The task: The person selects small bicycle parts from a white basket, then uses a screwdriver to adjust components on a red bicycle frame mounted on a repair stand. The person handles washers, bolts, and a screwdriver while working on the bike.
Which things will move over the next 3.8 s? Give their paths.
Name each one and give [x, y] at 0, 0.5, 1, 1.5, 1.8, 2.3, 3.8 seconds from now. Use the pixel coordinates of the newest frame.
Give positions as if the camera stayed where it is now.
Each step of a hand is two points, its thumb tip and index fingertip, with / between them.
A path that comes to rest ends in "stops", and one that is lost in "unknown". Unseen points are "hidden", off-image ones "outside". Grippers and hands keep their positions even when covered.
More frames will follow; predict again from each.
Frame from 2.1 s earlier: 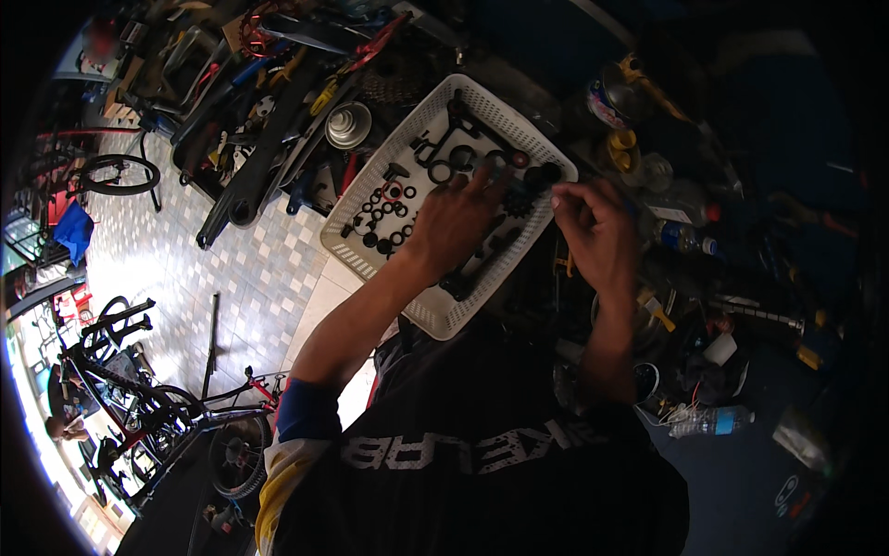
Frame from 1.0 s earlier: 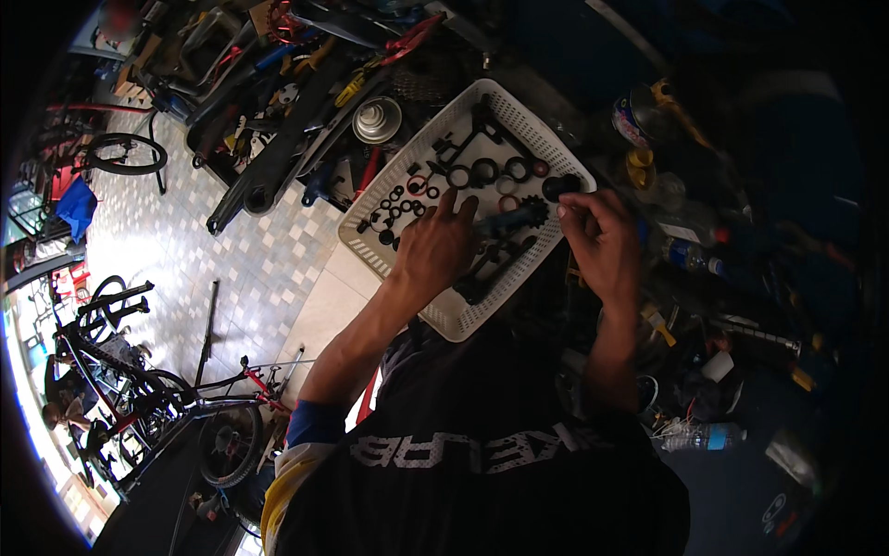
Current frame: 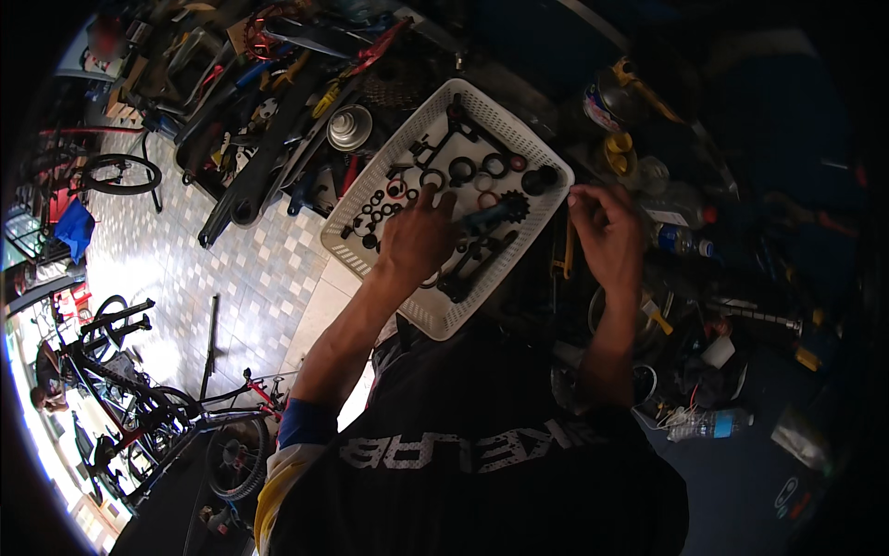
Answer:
small thin washer: [571, 193] hidden hidden hidden hidden [184, 443] hidden
left hand: [457, 230]/[449, 194] [469, 247]/[453, 216] [410, 360]/[394, 346] [317, 420]/[309, 411] [270, 443]/[267, 436] [262, 457]/[263, 452] [205, 430]/[204, 429]
right hand: [572, 201]/[576, 191] [587, 205]/[588, 189] [454, 225]/[438, 207] [257, 397]/[243, 392] [205, 438]/[195, 433] [186, 444]/[180, 441] [218, 416]/[219, 411]

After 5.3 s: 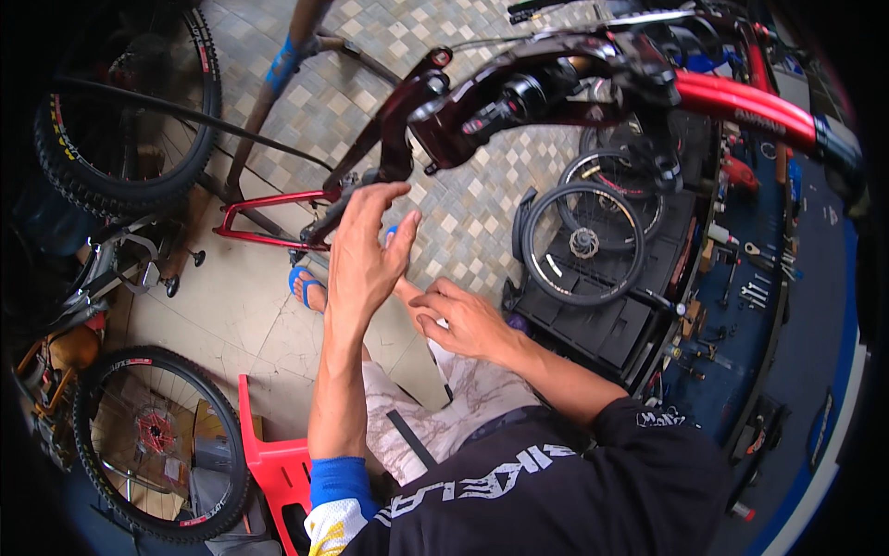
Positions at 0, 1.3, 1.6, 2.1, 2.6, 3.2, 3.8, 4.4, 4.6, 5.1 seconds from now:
left hand: [415, 216]/[406, 185] [491, 174]/[475, 131] [561, 206]/[544, 131] [531, 218]/[488, 139] [495, 193]/[463, 151] [560, 219]/[512, 142] [494, 183]/[450, 138] [526, 349]/[516, 319] [562, 403]/[561, 375] [592, 472]/[590, 463]
right hand: [425, 321]/[419, 305] [445, 325]/[440, 309] [436, 322]/[432, 303] [434, 327]/[430, 308] [436, 329]/[434, 311] [423, 334]/[415, 310] [443, 329]/[437, 318] [608, 340]/[606, 321] [616, 399]/[622, 385] [598, 482]/[606, 472]

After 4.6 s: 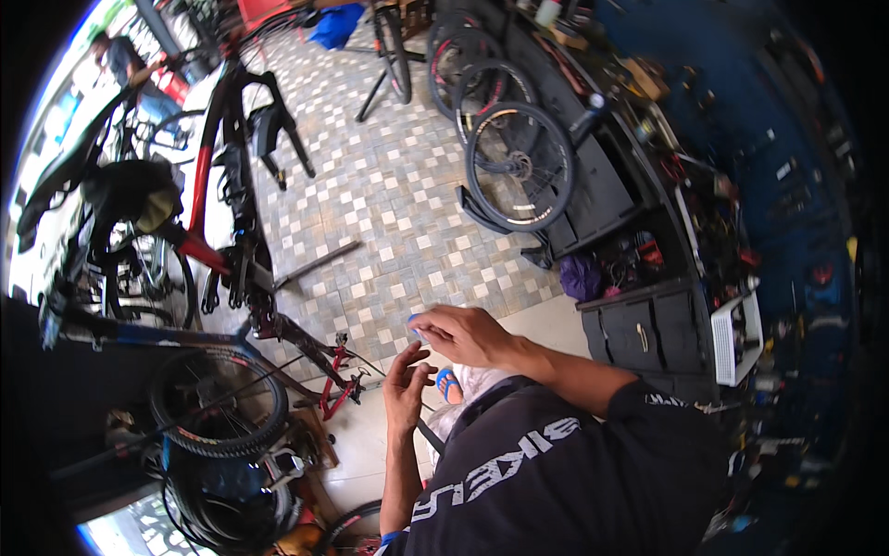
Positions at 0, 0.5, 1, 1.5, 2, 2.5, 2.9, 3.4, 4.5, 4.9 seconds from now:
small thin washer: hidden [604, 365] [707, 383] [718, 371] [725, 360] [731, 349] [729, 344] [732, 345] hidden hidden
left hand: [423, 365]/[417, 346] [596, 372]/[594, 363] [700, 385]/[700, 378] [712, 374]/[714, 369] [723, 370]/[727, 366] [730, 350]/[731, 345] [728, 346]/[729, 341] [731, 347]/[732, 341] [734, 357]/[736, 351] [734, 354]/[735, 349]
right hand: [425, 335]/[415, 324] [613, 377]/[617, 359] [710, 390]/[714, 378] [720, 378]/[723, 369] [742, 378]/[740, 375] [728, 351]/[727, 345] [722, 359]/[723, 352] [721, 358]/[722, 350] [722, 363]/[725, 359] [742, 361]/[747, 360]

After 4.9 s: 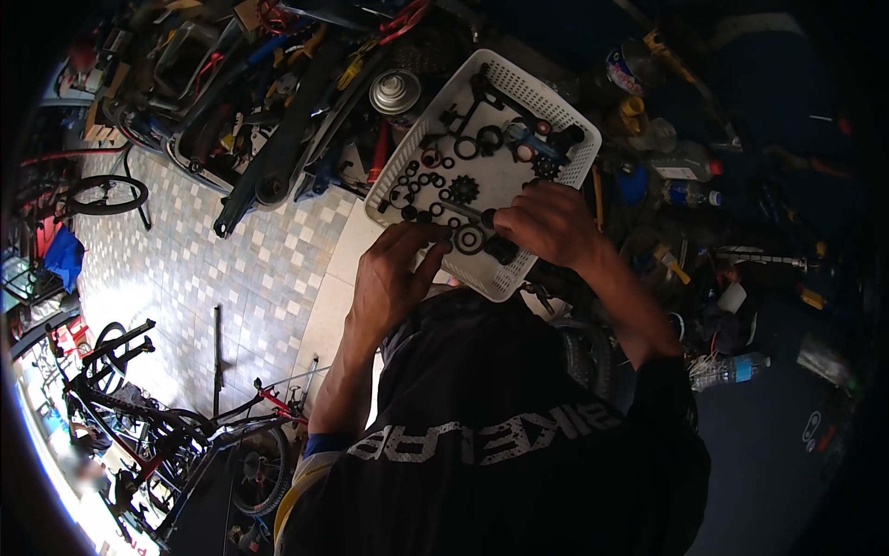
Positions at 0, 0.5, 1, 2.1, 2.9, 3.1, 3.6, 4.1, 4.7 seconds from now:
long silver axle bolt: [467, 211] [467, 211] [465, 211] [502, 162] stops
black hollow pivot bolt: hidden hidden hidden hidden hidden hidden hidden [473, 216] [444, 238]
left hand: [442, 248]/[441, 233] [396, 246]/[397, 231] [381, 251]/[383, 236] [380, 252]/[380, 241] [380, 248]/[381, 237] [384, 249]/[384, 238] [401, 252]/[400, 243] [392, 248]/[392, 237] [418, 245]/[421, 241]
right hand: [500, 225]/[508, 220] [500, 198]/[505, 184] [484, 222]/[496, 205] [450, 212]/[433, 201] [478, 240]/[475, 233] [481, 230]/[479, 223] [481, 226]/[480, 215] [465, 228]/[469, 210] [445, 253]/[442, 225]

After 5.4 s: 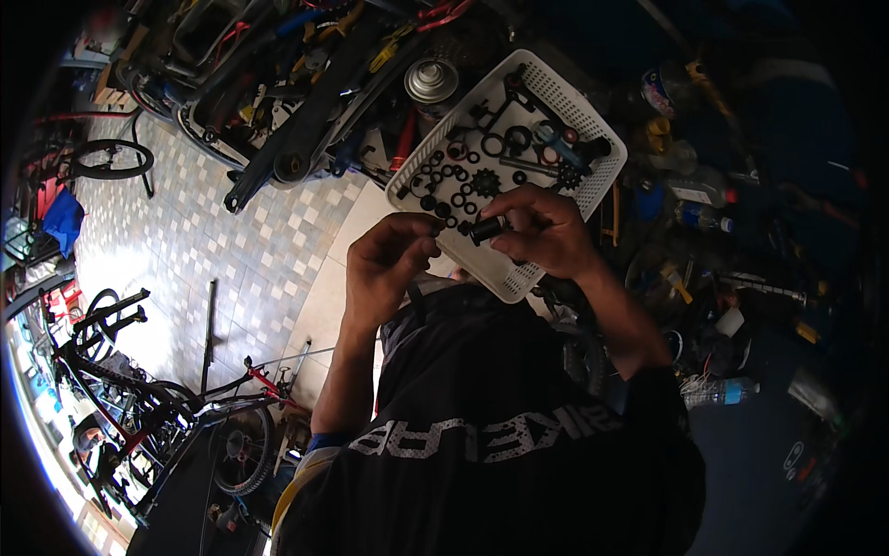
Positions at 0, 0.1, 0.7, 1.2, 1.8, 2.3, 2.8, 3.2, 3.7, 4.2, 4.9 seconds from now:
black hollow pivot bolt: [488, 231] [490, 230] [494, 230] [498, 227] [495, 229] [487, 246] stops
black round bolt cap: [436, 234] [441, 231] [456, 234] [461, 233] [476, 231] [436, 218] [417, 222] [467, 256] [482, 253] [512, 194] hidden
left hand: [428, 241]/[429, 231] [433, 243]/[433, 229] [451, 254]/[451, 234] [455, 254]/[454, 233] [460, 248]/[459, 234] [424, 233]/[439, 224] [387, 225]/[415, 221] [451, 260]/[454, 249] [466, 268]/[469, 253] [361, 236]/[363, 221] [366, 237]/[370, 228]
right hand: [492, 249]/[486, 214] [495, 249]/[488, 213] [499, 250]/[494, 214] [504, 249]/[499, 209] [501, 247]/[493, 214] [494, 256]/[489, 235] [493, 258]/[491, 238] [488, 283]/[490, 241] [484, 267]/[487, 233] [517, 203]/[521, 183] [483, 233]/[486, 216]

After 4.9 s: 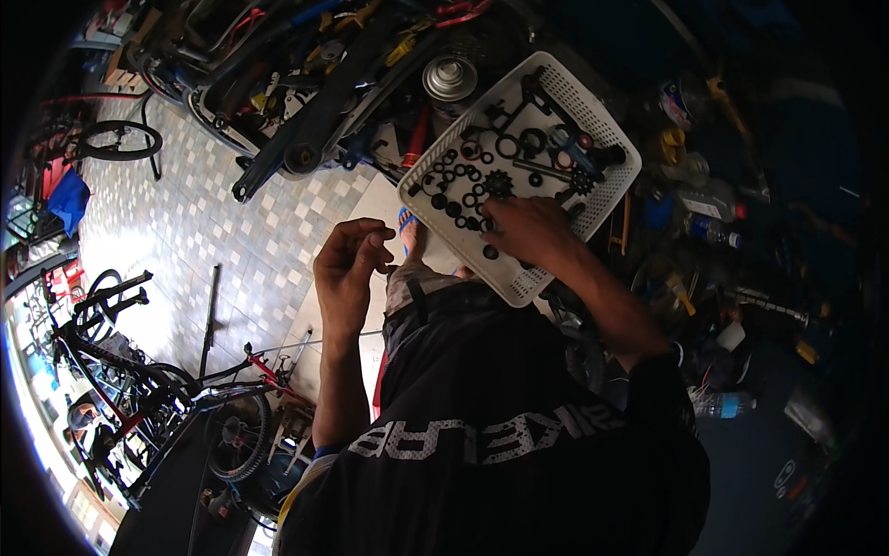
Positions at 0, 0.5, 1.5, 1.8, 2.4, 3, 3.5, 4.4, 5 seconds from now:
right hand: [492, 234]/[496, 218] [474, 248]/[484, 231] [462, 207]/[451, 191] [464, 211]/[450, 193] [458, 224]/[453, 204] [460, 215]/[460, 197] [613, 152]/[616, 144] [575, 174]/[574, 168] [557, 158]/[565, 150]

